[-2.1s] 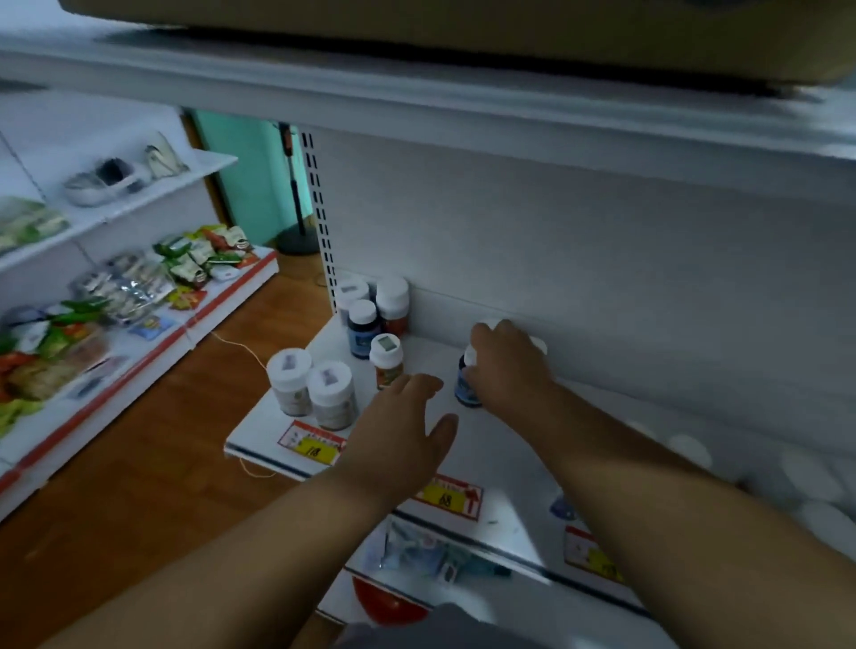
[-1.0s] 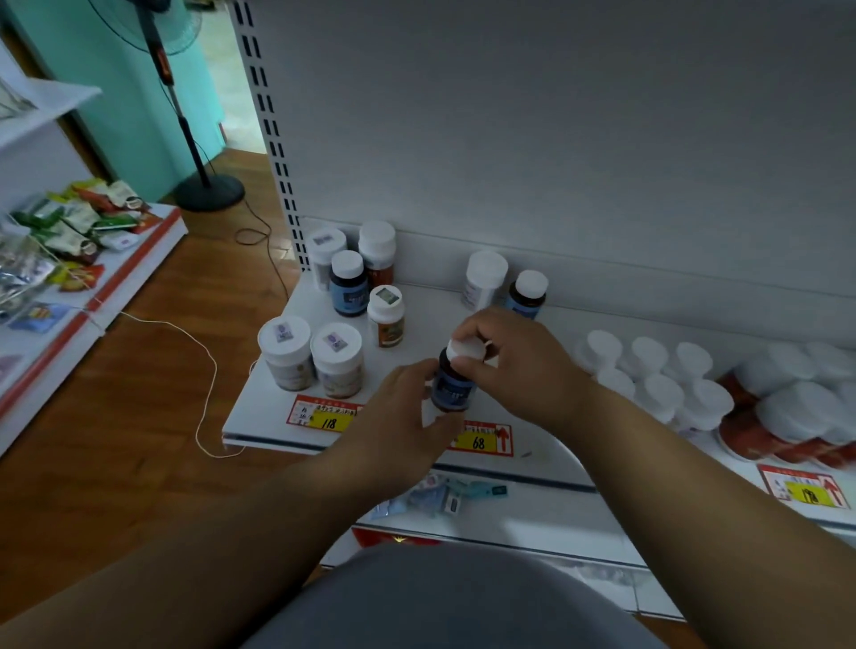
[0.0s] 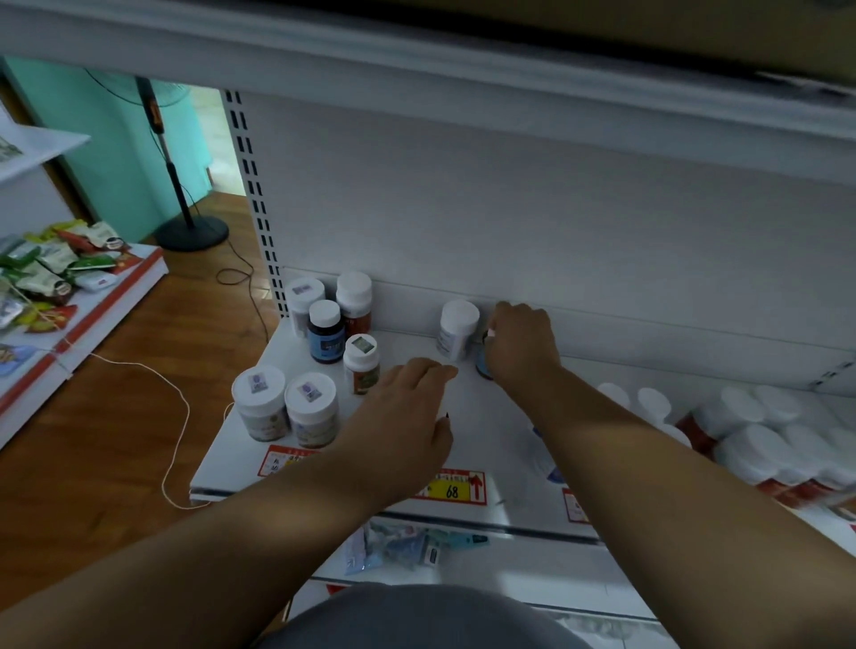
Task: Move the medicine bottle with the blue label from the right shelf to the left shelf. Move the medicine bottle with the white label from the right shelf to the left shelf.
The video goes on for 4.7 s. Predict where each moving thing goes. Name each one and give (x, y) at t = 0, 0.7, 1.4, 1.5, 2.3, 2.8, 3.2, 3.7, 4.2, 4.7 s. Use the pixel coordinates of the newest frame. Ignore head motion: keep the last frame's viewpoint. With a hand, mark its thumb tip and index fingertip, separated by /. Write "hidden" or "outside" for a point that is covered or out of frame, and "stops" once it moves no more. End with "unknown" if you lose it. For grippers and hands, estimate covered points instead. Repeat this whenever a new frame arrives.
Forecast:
dark bottle with blue label and white cap: (487, 355) (470, 408) (455, 433) stops
white bottle with white and gold label: (457, 331) (457, 331) (457, 331) (457, 331) (458, 331) (472, 376) (495, 379) (629, 429) (473, 425) (356, 411)
left hand: (451, 409)/(458, 354) (432, 439)/(450, 371) (433, 435)/(444, 368) (443, 429)/(445, 366) (413, 352)/(404, 316) (412, 357)/(415, 328) (467, 380)/(454, 345) (646, 455)/(579, 391) (429, 447)/(411, 402) (304, 430)/(314, 371)
right hand: (490, 339)/(496, 330) (474, 388)/(477, 373) (442, 424)/(461, 403) (447, 396)/(463, 380) (446, 289)/(446, 298) (451, 310)/(444, 333) (501, 340)/(479, 328) (653, 383)/(616, 372) (472, 367)/(476, 371) (318, 413)/(352, 394)

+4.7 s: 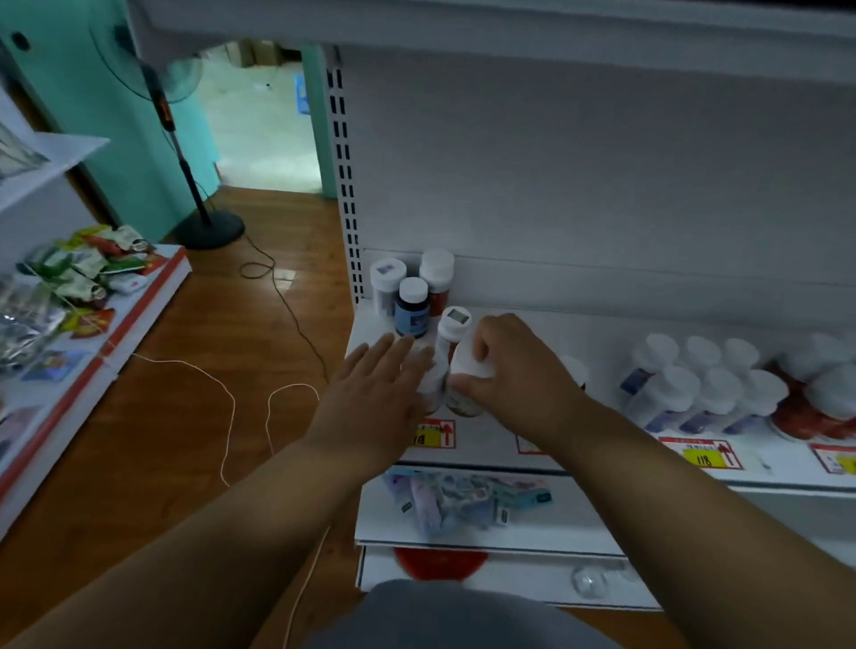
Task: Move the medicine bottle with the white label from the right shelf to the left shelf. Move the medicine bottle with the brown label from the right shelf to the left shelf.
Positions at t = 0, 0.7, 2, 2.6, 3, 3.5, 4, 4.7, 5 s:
white bottle with white and gold label: (468, 377) (448, 384) (459, 382) stops
small white bottle with orange-brown label: (453, 332) (453, 332) (565, 351) outside outside outside outside outside hidden
left hand: (428, 397)/(428, 342) (399, 414)/(407, 355) (583, 378)/(573, 329) outside outside outside outside outside outside
right hand: (448, 378)/(479, 358) (445, 388)/(456, 372) (558, 293)/(577, 295) outside outside outside outside outside outside

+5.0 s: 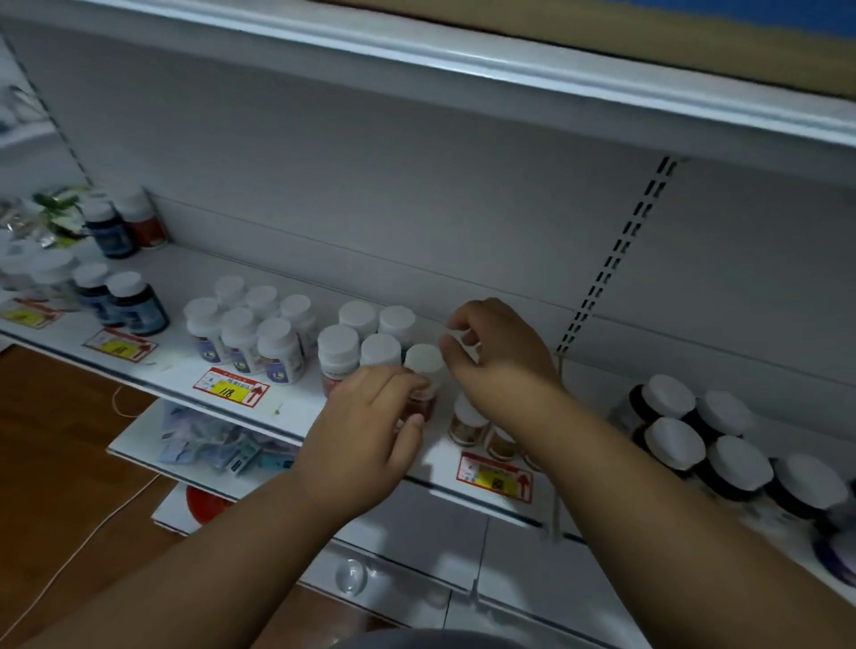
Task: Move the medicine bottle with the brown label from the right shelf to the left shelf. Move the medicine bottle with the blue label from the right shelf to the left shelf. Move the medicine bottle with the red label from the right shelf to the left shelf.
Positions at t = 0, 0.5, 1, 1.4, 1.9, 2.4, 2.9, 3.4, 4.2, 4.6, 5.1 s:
dark bottle with blue label and white cap: (108, 229) (108, 229) (108, 229) (102, 237) (112, 237) (48, 212) (98, 256) (160, 306) (164, 313) stops
white bottle with red label: (140, 218) (140, 218) (140, 218) (140, 218) (140, 218) (140, 218) (140, 218) (140, 218) (140, 218) (135, 218) (96, 196)
left hand: (417, 416)/(424, 387) outside/(11, 346) outside outside outside outside (5, 226)/(77, 219) (118, 292)/(151, 266) (59, 244)/(94, 220) (7, 194)/(28, 174) (12, 178)/(41, 150)
right hand: (445, 337)/(448, 329) outside outside (58, 213)/(76, 201) (86, 218)/(93, 197) outside/(34, 170) (51, 206)/(87, 202) (130, 284)/(160, 269) (126, 222)/(145, 231) (102, 201)/(120, 188) (66, 156)/(77, 148)

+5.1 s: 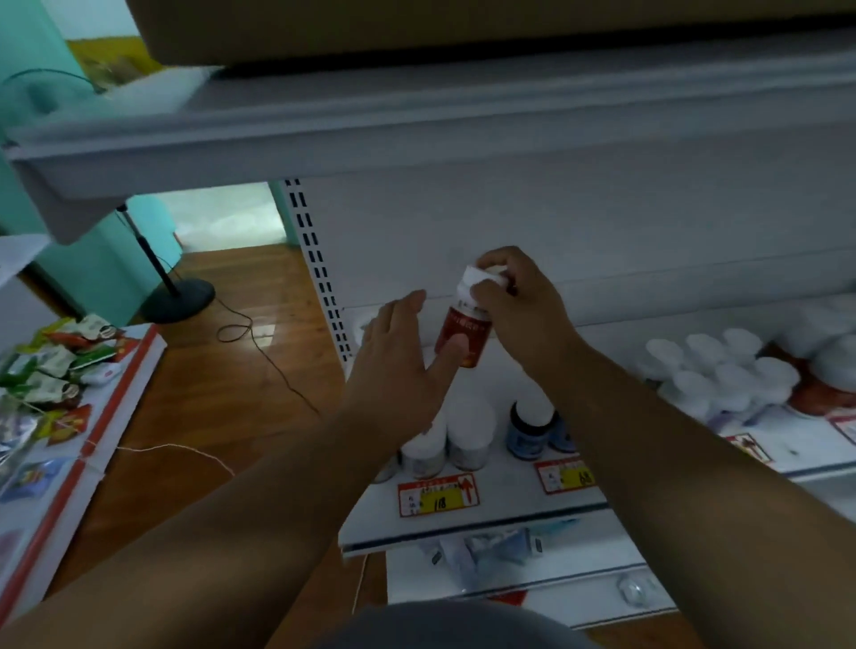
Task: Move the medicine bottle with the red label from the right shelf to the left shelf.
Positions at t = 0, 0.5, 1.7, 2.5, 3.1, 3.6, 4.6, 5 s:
white bottle with red label: (468, 318) (776, 360) outside outside outside hidden hidden hidden
left hand: (461, 334)/(424, 288) (824, 392)/(812, 354) outside/(855, 282) outside outside outside outside outside
right hand: (479, 283)/(476, 268) (802, 320)/(800, 283) outside outside outside outside outside outside

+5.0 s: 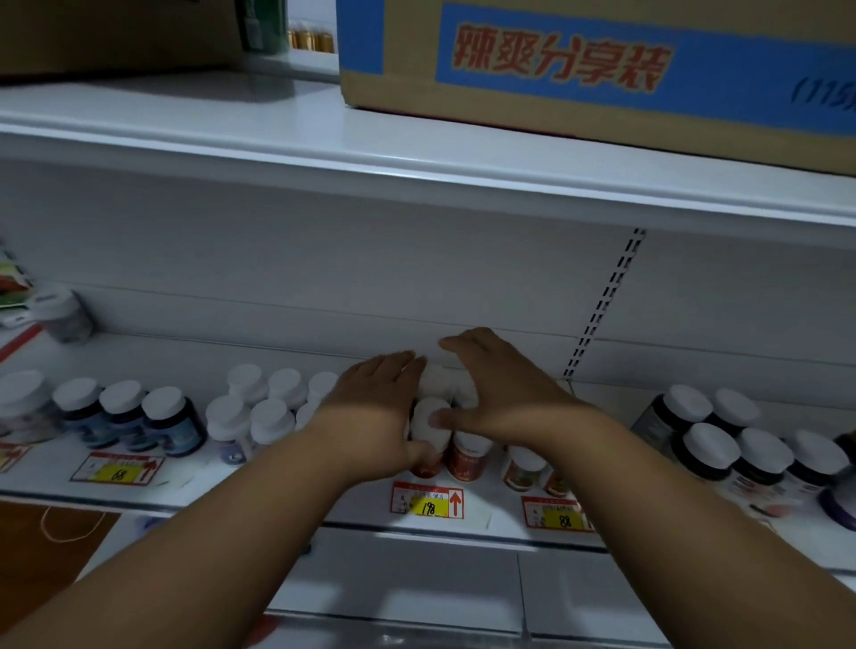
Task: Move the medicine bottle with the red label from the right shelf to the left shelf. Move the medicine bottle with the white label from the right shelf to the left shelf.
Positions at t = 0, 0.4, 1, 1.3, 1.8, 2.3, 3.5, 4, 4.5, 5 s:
white bottle with white and gold label: (62, 316) (62, 316) (62, 316) (60, 317) (84, 324) outside (20, 329) (69, 328) (60, 364) (56, 366)
left hand: (436, 443)/(418, 361) (236, 433)/(232, 387) outside outside outside outside outside outside outside outside
right hand: (430, 417)/(438, 332) (263, 386)/(279, 339) outside outside outside/(18, 292) outside outside outside outside outside

